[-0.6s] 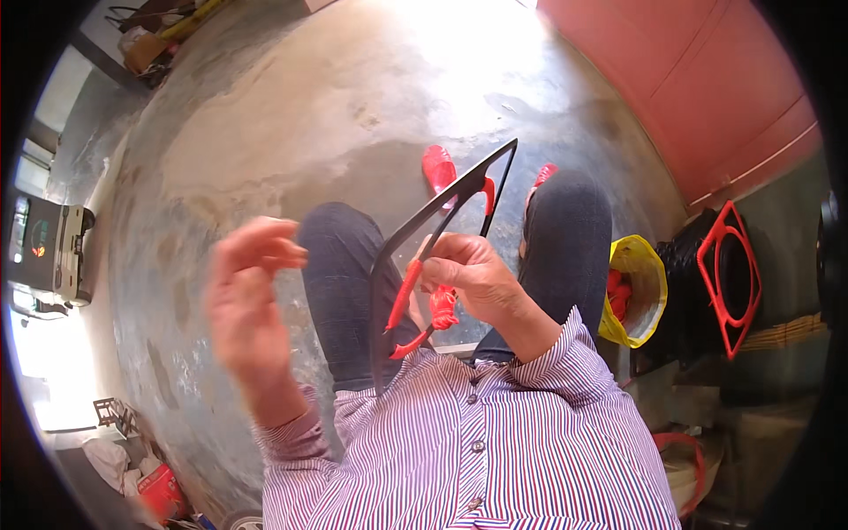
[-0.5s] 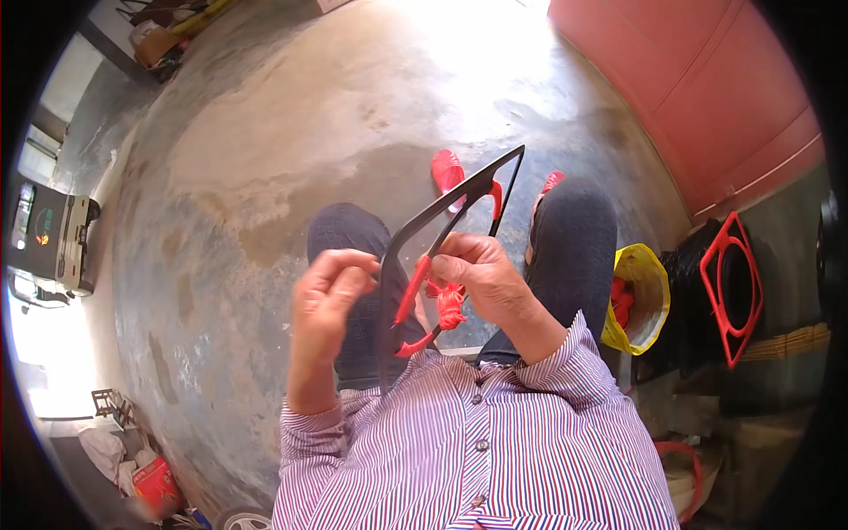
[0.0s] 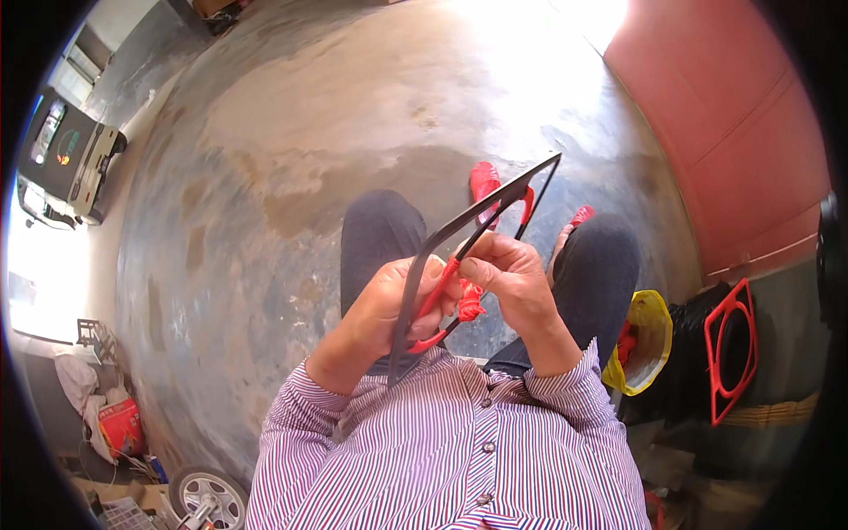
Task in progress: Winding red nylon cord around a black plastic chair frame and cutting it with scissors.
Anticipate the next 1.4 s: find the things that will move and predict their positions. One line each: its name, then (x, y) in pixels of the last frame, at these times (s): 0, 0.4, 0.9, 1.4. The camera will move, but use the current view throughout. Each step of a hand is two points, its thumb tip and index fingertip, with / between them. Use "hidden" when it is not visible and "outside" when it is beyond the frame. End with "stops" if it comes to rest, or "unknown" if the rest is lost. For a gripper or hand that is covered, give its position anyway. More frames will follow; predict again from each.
black plastic chair frame: (469, 242) (462, 248) (448, 255) (469, 274)
bundle of red nylon cord: (469, 302) (449, 322) (444, 330) (466, 233)
left hand: (432, 259)/(455, 289) (426, 260)/(459, 284) (414, 268)/(450, 275) (436, 294)/(462, 272)
right hand: (465, 262)/(458, 260) (467, 272)/(462, 263) (464, 320)/(444, 299) (465, 261)/(459, 237)

